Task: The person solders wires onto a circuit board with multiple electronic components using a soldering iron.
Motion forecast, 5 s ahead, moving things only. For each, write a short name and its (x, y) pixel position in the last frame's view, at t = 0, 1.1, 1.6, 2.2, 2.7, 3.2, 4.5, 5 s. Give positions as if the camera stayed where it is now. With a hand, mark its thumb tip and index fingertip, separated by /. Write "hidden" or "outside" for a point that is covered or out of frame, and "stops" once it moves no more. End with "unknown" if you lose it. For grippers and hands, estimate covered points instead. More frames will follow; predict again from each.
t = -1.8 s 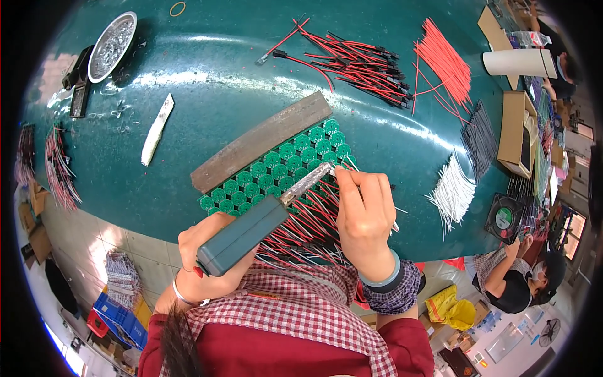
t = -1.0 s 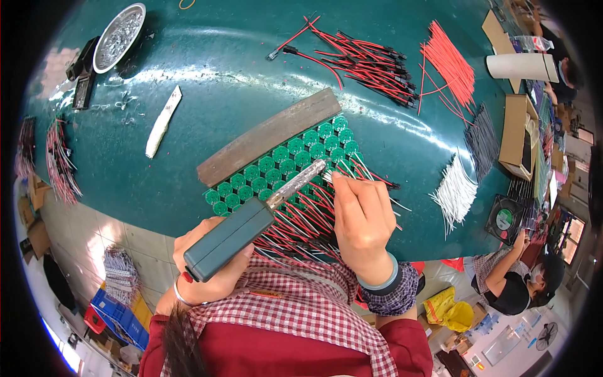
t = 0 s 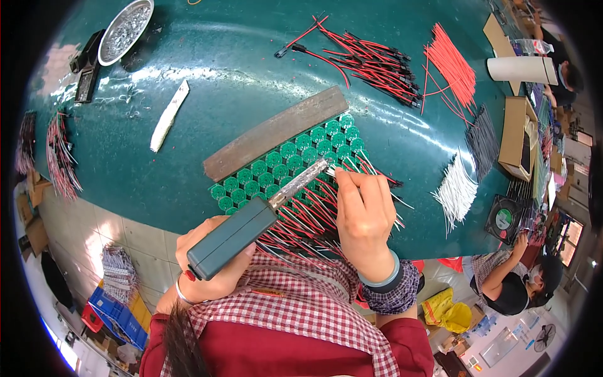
dark green soldering gun: (250, 223) (249, 230) (239, 232) (239, 237) (235, 240) (231, 240) (232, 246) (225, 248)
small bunch of white wires: (333, 172) (323, 178) (322, 177) (311, 184) (311, 184) (310, 183) (303, 188) (292, 194)
left hand: (248, 246)/(242, 227) (245, 251)/(238, 234) (239, 252)/(232, 235) (239, 255)/(231, 240) (235, 255)/(230, 239) (234, 260)/(223, 241) (233, 265)/(223, 251) (228, 266)/(218, 249)
right hand: (345, 192)/(344, 169) (333, 196)/(333, 175) (334, 194)/(333, 174) (323, 201)/(320, 182) (324, 200)/(320, 182) (324, 197)/(320, 180) (317, 205)/(311, 187) (306, 208)/(300, 194)

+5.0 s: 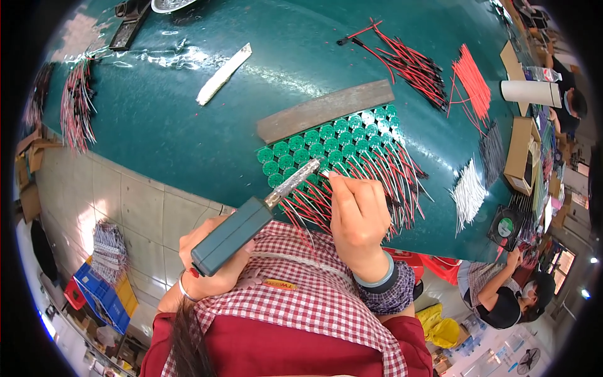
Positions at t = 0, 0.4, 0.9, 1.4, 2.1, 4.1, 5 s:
dark green soldering gun: (248, 222) (254, 224) (247, 227) (243, 226) (248, 227) (241, 233) (234, 235)
small bunch of white wires: (327, 173) (325, 174) (325, 172) (325, 173) (316, 176) (306, 178) (298, 179)
left hand: (248, 243)/(241, 223) (248, 244)/(243, 230) (245, 245)/(242, 226) (245, 246)/(238, 227) (244, 247)/(240, 233) (239, 251)/(235, 240) (235, 252)/(228, 238)
right hand: (337, 190)/(337, 173) (334, 186)/(333, 175) (336, 191)/(334, 171) (334, 189)/(333, 173) (326, 191)/(322, 176) (318, 193)/(314, 176) (311, 194)/(305, 181)

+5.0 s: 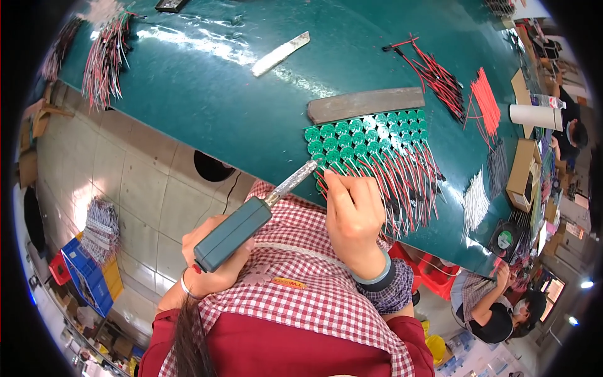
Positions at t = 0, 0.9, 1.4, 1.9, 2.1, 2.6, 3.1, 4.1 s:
dark green soldering gun: (249, 221) (243, 225) (233, 201) (251, 193) (258, 187) (285, 180) (293, 185) (326, 168)
small bunch of gray wires: hidden hidden hidden hidden hidden (491, 157) (497, 156) (434, 173)
left hand: (247, 241)/(243, 224) (245, 245)/(242, 229) (240, 233)/(233, 211) (256, 224)/(239, 200) (263, 220)/(239, 191) (288, 217)/(274, 192) (292, 215)/(291, 189) (318, 193)/(318, 164)
right hand: (334, 187)/(332, 172) (333, 186)/(329, 172) (342, 187)/(344, 173) (477, 193)/(479, 191) (497, 167)/(499, 164) (495, 155)/(497, 153) (501, 157)/(502, 154) (416, 164)/(424, 149)

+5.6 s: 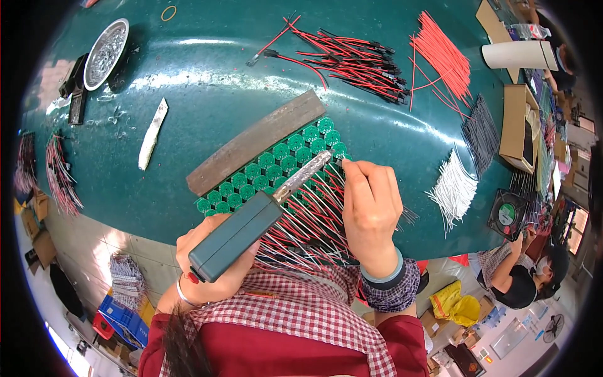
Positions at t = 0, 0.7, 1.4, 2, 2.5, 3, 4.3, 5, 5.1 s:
dark green soldering gun: (254, 219) (251, 220) (255, 224) (253, 226) (251, 220) (226, 209) (63, 119) (146, 200) (188, 214)
small bunch of gray wires: (373, 187) (370, 190) (364, 194) (363, 195) (363, 195) hidden (360, 197) (363, 197) (359, 200)
left hand: (253, 243)/(245, 224) (250, 242)/(244, 224) (250, 248)/(242, 229) (248, 249)/(238, 233) (249, 246)/(243, 230) (237, 250)/(225, 222) (82, 130)/(81, 128) (168, 235)/(144, 195) (202, 249)/(183, 212)
right hand: (350, 181)/(350, 160) (349, 180)/(351, 165) (339, 191)/(337, 169) stops

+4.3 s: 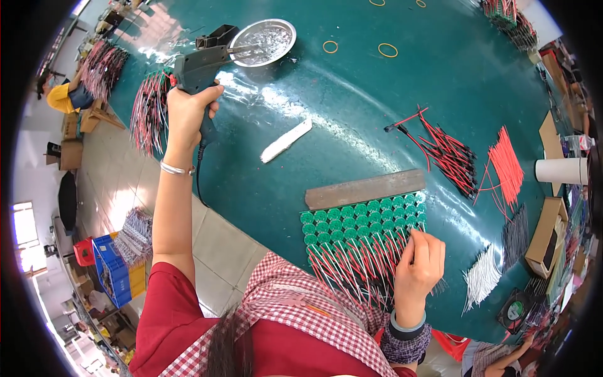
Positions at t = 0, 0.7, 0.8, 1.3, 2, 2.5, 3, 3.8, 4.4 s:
dark green soldering gun: (207, 63) (270, 184) (294, 215) (325, 246) (327, 251) (328, 250) (327, 252) (317, 247) (313, 248)
small bunch of gray wires: (424, 256) (427, 257) (424, 258) (416, 257) (415, 257) (416, 257) (416, 257) (415, 254) (409, 259)
left hand: (223, 88)/(220, 85) (275, 222)/(269, 180) (291, 248)/(289, 212) (317, 265)/(321, 248) (318, 267)/(320, 253) (319, 266)/(321, 251) (319, 267)/(323, 250) (311, 267)/(314, 249) (306, 269)/(310, 251)
right hand: (414, 240)/(416, 231) (413, 243)/(419, 232) (411, 244)/(416, 234) (403, 243)/(406, 233) (402, 246)/(406, 232) (402, 245)/(407, 231) (402, 244)/(406, 231) (403, 242)/(407, 231) (396, 246)/(401, 235)

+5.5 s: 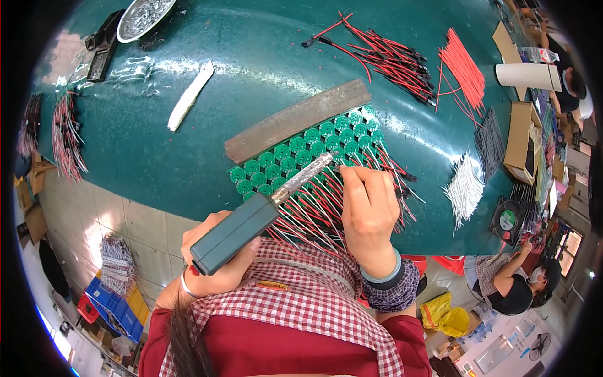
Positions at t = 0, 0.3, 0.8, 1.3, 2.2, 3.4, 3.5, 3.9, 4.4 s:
dark green soldering gun: (252, 219) (252, 215) (247, 224) (252, 226) (243, 229) (245, 225) (245, 224) (232, 217) (246, 224)
small bunch of gray wires: (368, 193) (367, 192) (358, 198) (358, 198) (357, 199) (358, 199) (358, 198) (360, 196) (352, 201)
left hand: (253, 239)/(246, 221) (253, 239)/(246, 219) (247, 245)/(240, 226) (247, 247)/(242, 234) (244, 249)/(238, 231) (247, 248)/(239, 230) (247, 248)/(240, 228) (242, 251)/(236, 225) (246, 249)/(241, 231)
right hand: (349, 182)/(348, 167) (348, 185)/(349, 165) (338, 190)/(336, 172) (337, 184)/(334, 174) (338, 187)/(335, 171) (339, 185)/(338, 170) (339, 184)/(338, 169) (341, 181)/(341, 168) (331, 189)/(330, 175)

